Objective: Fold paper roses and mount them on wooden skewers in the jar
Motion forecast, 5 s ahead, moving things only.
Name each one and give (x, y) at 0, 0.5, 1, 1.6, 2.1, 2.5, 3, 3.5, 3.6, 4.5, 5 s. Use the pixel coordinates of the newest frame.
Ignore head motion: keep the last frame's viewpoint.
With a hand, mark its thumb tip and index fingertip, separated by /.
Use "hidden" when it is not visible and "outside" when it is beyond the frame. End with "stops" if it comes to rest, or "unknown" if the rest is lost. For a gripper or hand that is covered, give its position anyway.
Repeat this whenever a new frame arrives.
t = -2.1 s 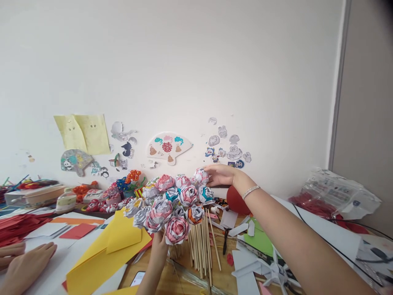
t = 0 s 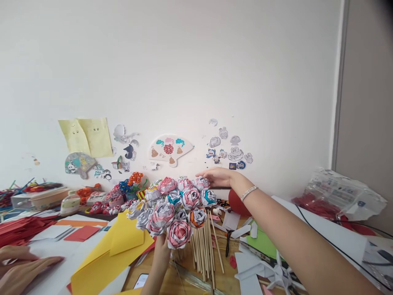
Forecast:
right hand: (204, 179)/(195, 178) (190, 180)/(189, 180) (189, 181)/(186, 183) (187, 183)/(185, 186) (188, 183)/(181, 184) (188, 181)/(183, 183) (187, 179)/(182, 181) (187, 176)/(180, 178) stops

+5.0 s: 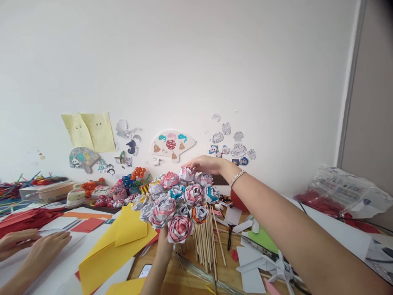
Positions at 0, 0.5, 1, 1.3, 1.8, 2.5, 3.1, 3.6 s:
left hand: (176, 224)/(173, 213) (177, 223)/(173, 212) (176, 223)/(173, 213) (175, 223)/(174, 215) (176, 225)/(173, 213) (175, 220)/(172, 210) (175, 219)/(168, 208) (174, 218)/(168, 206)
right hand: (192, 171)/(184, 175) (192, 176)/(179, 176) (191, 176)/(184, 176) (193, 189)/(192, 181) (197, 194)/(191, 182) (197, 191)/(190, 180) (199, 189)/(190, 182) (195, 188)/(188, 180)

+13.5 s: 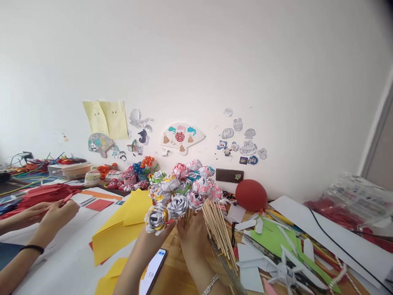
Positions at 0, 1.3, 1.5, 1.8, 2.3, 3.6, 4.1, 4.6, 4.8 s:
jar of paper roses on skewers: (181, 199) (183, 196) (183, 197) (184, 196) (183, 195) (181, 193) (182, 193) stops
left hand: (173, 221)/(171, 215) (170, 216)/(170, 220) (170, 216)/(171, 217) (171, 217)/(172, 216) (172, 215)/(173, 215) (185, 217)/(178, 208) (188, 224)/(175, 214) (208, 244)/(204, 255) (220, 248)/(213, 259)

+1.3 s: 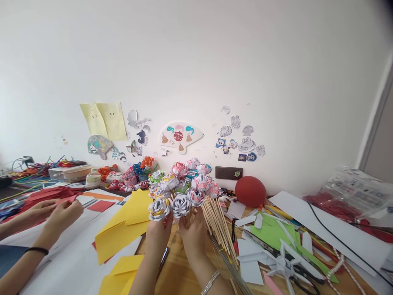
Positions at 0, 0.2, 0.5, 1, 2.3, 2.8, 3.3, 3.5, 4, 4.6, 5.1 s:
white folded paper rose with pointed strips: (284, 264) (284, 264) (284, 264) (284, 264) (284, 264) (284, 264) (284, 264) (284, 264) (285, 262) (272, 257) (249, 249)
left hand: (170, 215)/(171, 219) (170, 215)/(172, 215) (171, 215)/(172, 215) (172, 214)/(173, 213) (186, 215)/(179, 207) (188, 222)/(176, 213) (209, 241)/(205, 251) (221, 244)/(214, 255) (221, 245)/(214, 254) (232, 243)/(230, 254) (241, 248)/(245, 249)

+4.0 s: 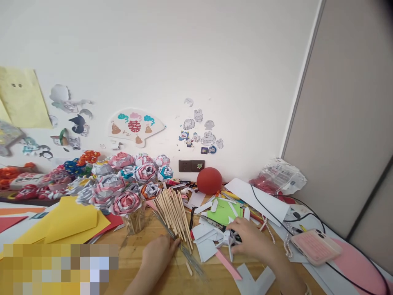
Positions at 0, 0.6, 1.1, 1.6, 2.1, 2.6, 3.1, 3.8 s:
white folded paper rose with pointed strips: (228, 236) (220, 235) (200, 233) (194, 236) (199, 242) (199, 242) (195, 251) (196, 252)
left hand: (177, 237)/(170, 248) (187, 233)/(185, 244) (192, 235)/(198, 234) (189, 234)/(191, 231) (193, 246)/(196, 240) (192, 247)/(200, 238) (194, 248)/(195, 253) (194, 246)/(195, 248)
right hand: (232, 242)/(227, 231) (227, 243)/(222, 233) (205, 241)/(201, 228) (207, 238)/(200, 227) (203, 239)/(202, 239) (202, 240)/(202, 242) (198, 249)/(198, 247) (199, 248)/(199, 245)

